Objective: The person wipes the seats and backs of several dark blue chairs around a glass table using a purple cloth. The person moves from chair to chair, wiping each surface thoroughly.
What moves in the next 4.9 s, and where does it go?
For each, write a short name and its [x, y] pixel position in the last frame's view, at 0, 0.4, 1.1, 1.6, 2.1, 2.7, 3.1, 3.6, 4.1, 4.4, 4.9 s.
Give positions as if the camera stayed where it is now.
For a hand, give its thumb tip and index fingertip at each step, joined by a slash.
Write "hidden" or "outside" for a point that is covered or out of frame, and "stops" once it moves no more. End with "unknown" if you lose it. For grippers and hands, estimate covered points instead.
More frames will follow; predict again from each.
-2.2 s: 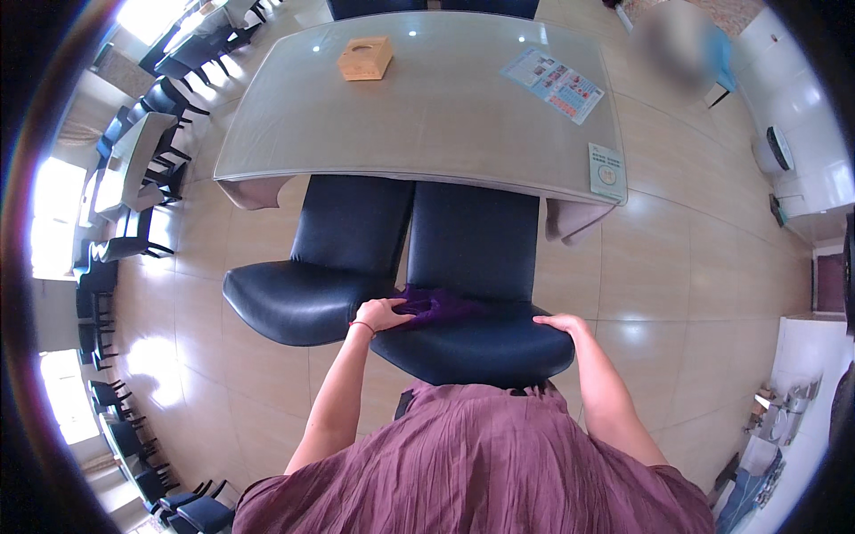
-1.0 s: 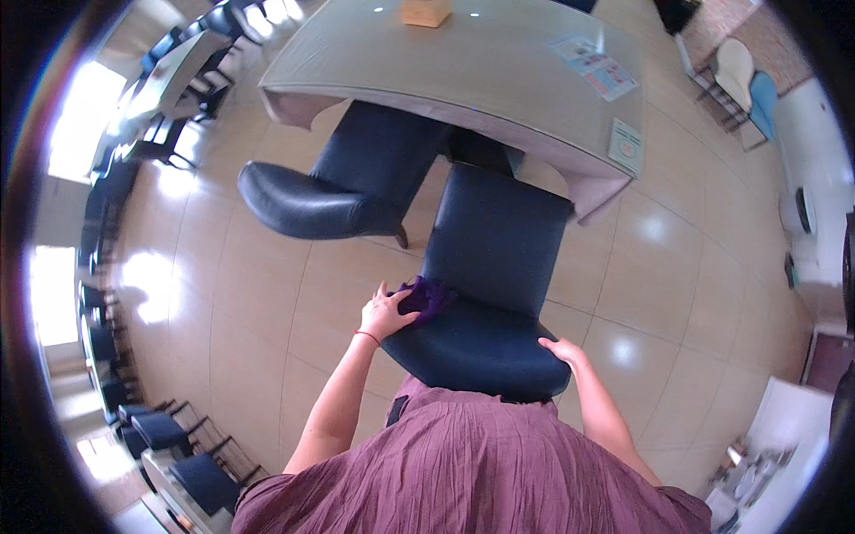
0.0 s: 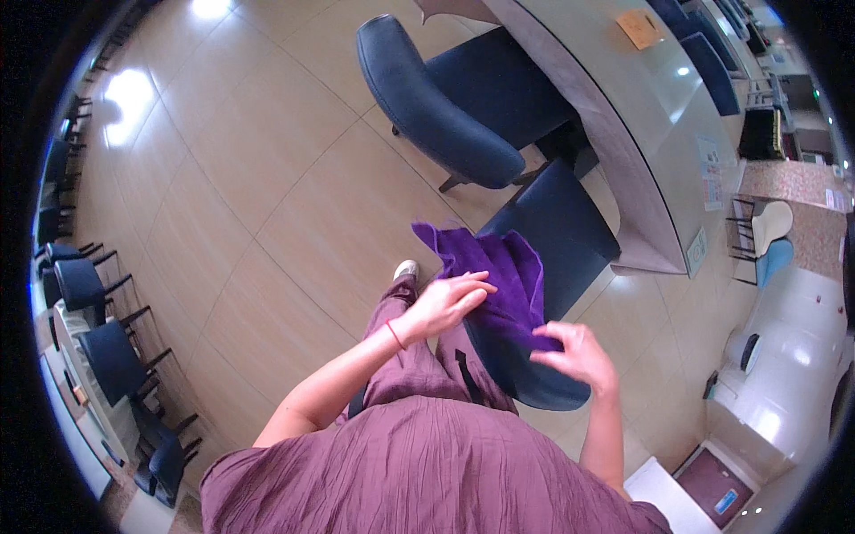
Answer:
purple cloth: [492, 280] [483, 298] [468, 269] [478, 271] [486, 274] [565, 214] [552, 222] [557, 202] [530, 232] [572, 222] [535, 251]
left hand: [484, 299]/[489, 287] [505, 291]/[503, 275] [470, 266]/[469, 264] [481, 272]/[480, 266] [450, 271]/[450, 262] [524, 226]/[536, 222] [538, 228]/[552, 214] [535, 217]/[547, 195] [521, 240]/[532, 223] [567, 224]/[581, 207] [513, 258]/[526, 237]
right hand: [535, 356]/[541, 331] [504, 312]/[511, 290] [477, 261]/[474, 256] [497, 287]/[496, 281] [522, 301]/[520, 295] [571, 273]/[573, 266] [552, 236]/[567, 225] [548, 216]/[564, 205] [535, 237]/[547, 222] [588, 226]/[601, 220] [541, 263]/[551, 252]

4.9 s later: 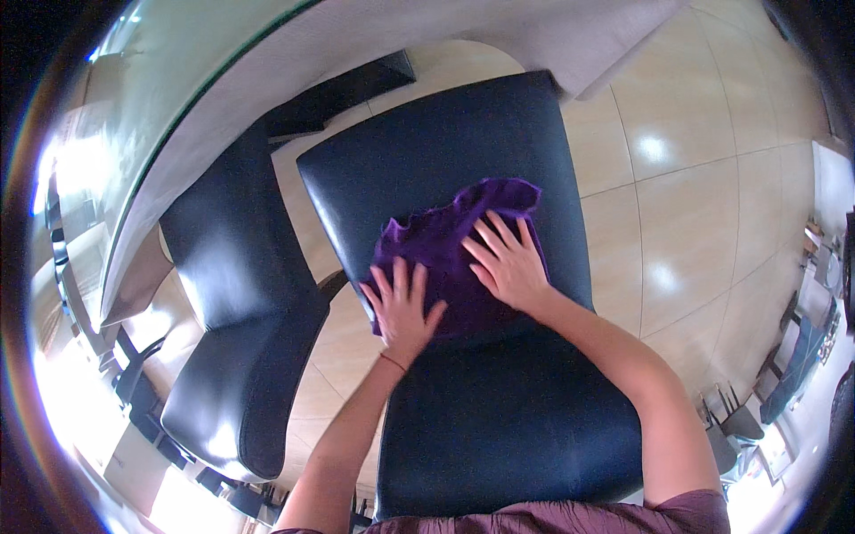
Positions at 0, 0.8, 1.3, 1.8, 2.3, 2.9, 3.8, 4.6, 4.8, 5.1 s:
purple cloth: [452, 260] [504, 176] [508, 265] [408, 347] [415, 419] [352, 371] [376, 369] outside outside [223, 522]
dark blue chair: [481, 327] [481, 327] [481, 327] [481, 327] [461, 326] [419, 234] [442, 209] [467, 172] stops
left hand: [445, 302]/[423, 265] [552, 251]/[551, 209] [475, 338]/[491, 318] [412, 381]/[413, 369] [395, 418]/[392, 406] [307, 364]/[308, 355] [317, 376]/[315, 363] outside/[205, 499] [280, 532]/outside [218, 524]/[216, 513]
right hand: [474, 265]/[465, 233] [571, 190]/[584, 176] [521, 300]/[555, 293] [439, 363]/[440, 347] [479, 451]/[489, 426] [417, 397]/[419, 375] [421, 382]/[437, 344] unknown

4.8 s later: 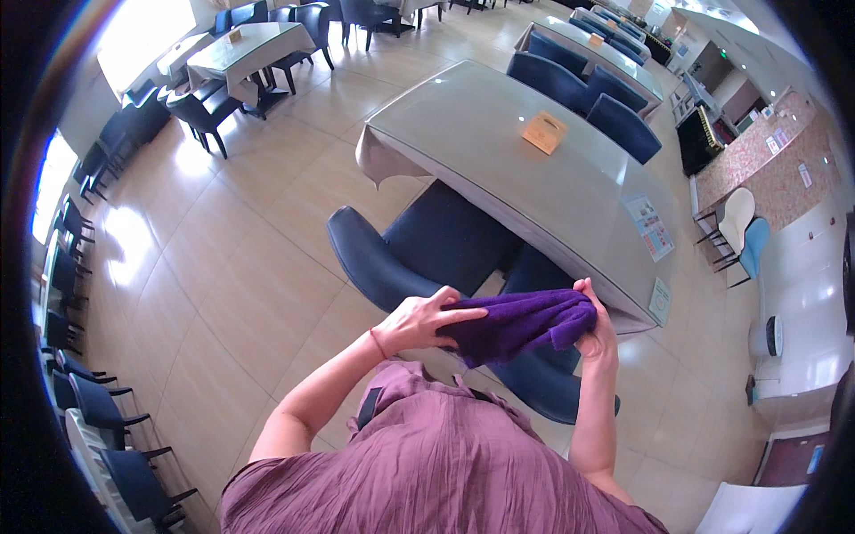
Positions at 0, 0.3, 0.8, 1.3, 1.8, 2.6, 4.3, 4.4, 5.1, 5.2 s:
purple cloth: [518, 324] [432, 293] [360, 298] [369, 217] [380, 273] [341, 227] [385, 287] [385, 276] [386, 288] [404, 298]
left hand: [456, 341]/[479, 306] [396, 283]/[404, 281] [345, 273]/[356, 269] [308, 222]/[316, 200] [373, 304]/[353, 279] [344, 244]/[328, 230] [383, 278]/[384, 276] [385, 277]/[384, 276] [377, 304]/[398, 300] [399, 315]/[419, 309]
right hand: [589, 278]/[579, 282] [491, 279]/[496, 271] [397, 285]/[410, 289] [416, 185]/[427, 195] [421, 277]/[425, 273] [355, 244]/[357, 225] [383, 287]/[390, 287] [387, 286]/[394, 289] [389, 310]/[404, 307] [404, 315]/[419, 314]

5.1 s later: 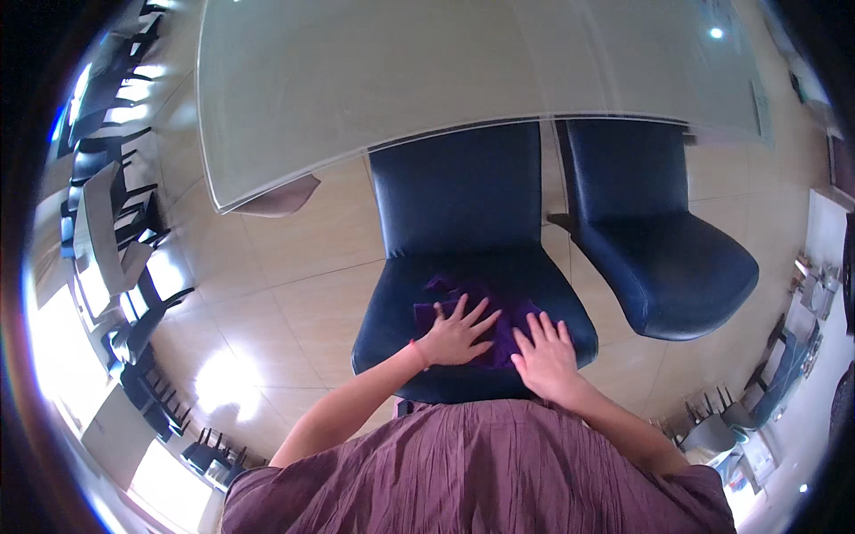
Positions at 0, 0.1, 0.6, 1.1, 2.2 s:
purple cloth: [478, 320] [502, 307] [520, 257] [564, 310] [579, 312]
left hand: [488, 346]/[496, 311] [513, 326]/[520, 293] [516, 275]/[516, 258] [565, 353]/[572, 316] [562, 318]/[560, 309]
right hand: [512, 357]/[516, 328] [526, 343]/[533, 317] [542, 268]/[536, 257] [573, 334]/[559, 316] [584, 327]/[579, 308]

